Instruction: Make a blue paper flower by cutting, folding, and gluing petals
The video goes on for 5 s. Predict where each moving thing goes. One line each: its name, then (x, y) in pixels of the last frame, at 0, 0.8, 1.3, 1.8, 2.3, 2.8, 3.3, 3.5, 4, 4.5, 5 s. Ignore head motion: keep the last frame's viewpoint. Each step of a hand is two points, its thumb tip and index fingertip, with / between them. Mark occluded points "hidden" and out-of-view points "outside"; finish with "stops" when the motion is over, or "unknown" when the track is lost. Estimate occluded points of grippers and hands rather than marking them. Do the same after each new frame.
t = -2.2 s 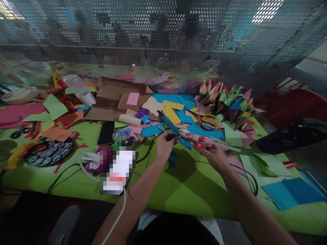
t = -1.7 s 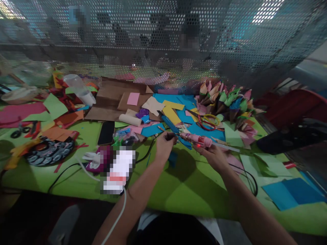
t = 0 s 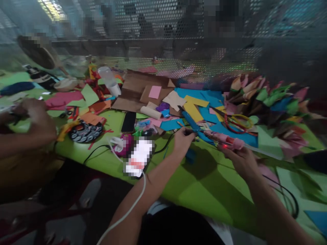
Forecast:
thin green paper stem: (193, 132) (190, 131) (189, 131) (192, 132) (189, 131) (188, 129) stops
right hand: (215, 146)/(215, 146) (217, 144)/(219, 147) (217, 144)/(220, 148) (219, 146)/(222, 147) (218, 144)/(221, 147) (218, 142)/(218, 146) (218, 141)/(216, 143) (217, 142)/(214, 141) (220, 140)/(217, 142) stops

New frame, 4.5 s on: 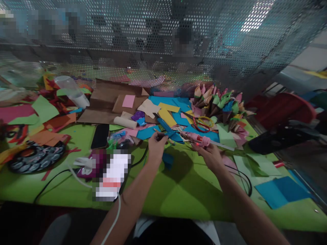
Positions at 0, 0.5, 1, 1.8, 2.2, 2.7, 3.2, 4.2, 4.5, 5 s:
pink hot glue gun: (198, 140) (199, 139) (194, 142) (194, 143) (195, 141) (202, 137) (235, 147) (223, 156) stops
folded blue paper petal: (168, 160) (168, 160) (168, 160) (168, 160) (168, 160) (168, 160) (168, 160) (168, 160) (171, 160) (178, 141)
thin green paper stem: (163, 135) (163, 134) (165, 137) (165, 137) (164, 135) (160, 132) (158, 131) (155, 132) (157, 132) (164, 136)
left hand: (168, 136)/(164, 136) (168, 136)/(165, 136) (170, 138)/(167, 138) (170, 139)/(167, 139) (169, 137)/(166, 138) (165, 133)/(160, 134) (164, 131)/(159, 130) (161, 131)/(157, 132) (163, 131)/(159, 133) (169, 137)/(164, 136)
right hand: (191, 143)/(191, 147) (192, 142)/(192, 146) (187, 147)/(186, 146) (187, 147)/(185, 146) (189, 145)/(188, 146) (194, 141)/(196, 146) (228, 150)/(235, 154) (176, 159)/(176, 155) (175, 159)/(175, 157) (177, 138)/(179, 137)

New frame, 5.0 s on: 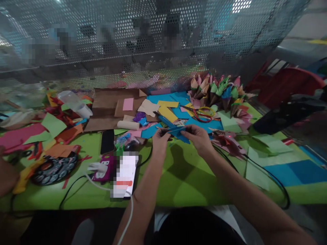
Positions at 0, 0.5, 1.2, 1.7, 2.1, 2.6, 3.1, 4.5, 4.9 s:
thin green paper stem: (167, 131) (170, 131) (171, 129) (171, 129) (171, 129) (171, 129) (171, 128) (173, 130) (175, 130)
left hand: (171, 132)/(167, 132) (175, 132)/(170, 132) (178, 130)/(171, 131) (177, 128)/(171, 131) (178, 129)/(171, 131) (178, 129)/(171, 130) (177, 129)/(171, 130) (179, 130)/(174, 131) (180, 132)/(174, 132)
right hand: (179, 132)/(181, 130) (183, 131)/(185, 132) (183, 130)/(185, 131) (185, 129)/(188, 130) (185, 129)/(188, 131) (185, 129)/(188, 130) (185, 129)/(188, 129) (183, 131)/(183, 131) (183, 132)/(182, 131)

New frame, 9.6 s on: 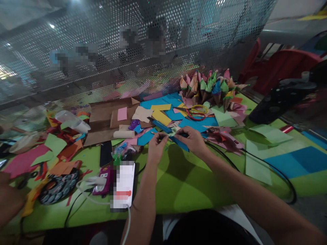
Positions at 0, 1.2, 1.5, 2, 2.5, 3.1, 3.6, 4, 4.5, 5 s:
folded blue paper petal: (180, 143) (177, 141) (171, 138) (173, 135) (177, 137) (178, 137) (177, 138) (174, 136) (175, 136) (177, 138)
thin green paper stem: (168, 135) (168, 135) (163, 135) (165, 135) (169, 140) stops
left hand: (170, 136)/(167, 137) (170, 137)/(168, 138) (166, 135)/(163, 136) (169, 136)/(170, 137) (175, 142)/(176, 140) stops
right hand: (175, 135)/(176, 137) (174, 134)/(178, 137) (176, 133)/(172, 130) (173, 136)/(179, 137) (175, 132)/(183, 135) (176, 131)/(179, 134) (176, 132)/(178, 133) (175, 131)/(180, 134) stops

